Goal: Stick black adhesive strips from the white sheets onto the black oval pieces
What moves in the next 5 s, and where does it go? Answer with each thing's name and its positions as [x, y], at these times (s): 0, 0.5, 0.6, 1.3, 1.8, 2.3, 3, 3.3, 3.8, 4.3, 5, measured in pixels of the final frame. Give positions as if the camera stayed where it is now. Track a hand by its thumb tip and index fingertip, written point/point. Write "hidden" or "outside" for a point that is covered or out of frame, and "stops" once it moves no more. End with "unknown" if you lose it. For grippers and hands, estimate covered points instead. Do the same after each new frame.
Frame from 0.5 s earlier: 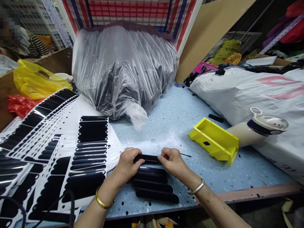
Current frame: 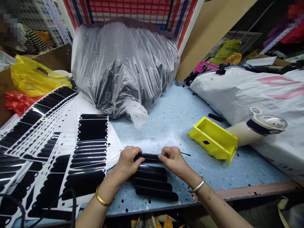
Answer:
black oval piece with adhesive strip: [149, 157] [149, 157] [149, 157] [149, 157] [150, 157] [150, 156] [138, 155] [138, 154] [139, 160] [144, 159] [149, 145]
black oval piece: [152, 169] [152, 169] [152, 169] [152, 169] [152, 169] [152, 169] [152, 169] [152, 169] [152, 169] [145, 169] [147, 152]
black oval piece: [151, 177] [151, 177] [151, 177] [151, 177] [151, 177] [151, 177] [151, 177] [151, 177] [151, 177] [151, 176] [151, 163]
black oval piece: [152, 184] [152, 184] [152, 184] [152, 184] [152, 184] [152, 184] [152, 184] [152, 184] [152, 184] [152, 183] [148, 168]
black oval piece: [157, 194] [157, 194] [157, 194] [157, 194] [157, 194] [157, 194] [157, 194] [157, 194] [157, 194] [155, 191] [144, 182]
left hand: [141, 158]/[142, 156] [142, 157]/[142, 156] [141, 157]/[142, 156] [141, 157]/[142, 156] [143, 159]/[143, 157] [149, 150]/[141, 154] [129, 150]/[132, 157] [127, 151]/[133, 152] [130, 156]/[134, 162] [135, 191]/[136, 173] [136, 198]/[145, 185]
right hand: [159, 155]/[164, 160] [159, 156]/[164, 161] [159, 156]/[164, 161] [154, 153]/[161, 163] [157, 153]/[156, 160] [157, 154]/[155, 161] [140, 151]/[147, 157] [142, 147]/[148, 157] [139, 150]/[145, 160] [147, 170]/[147, 157] [151, 159]/[149, 144]

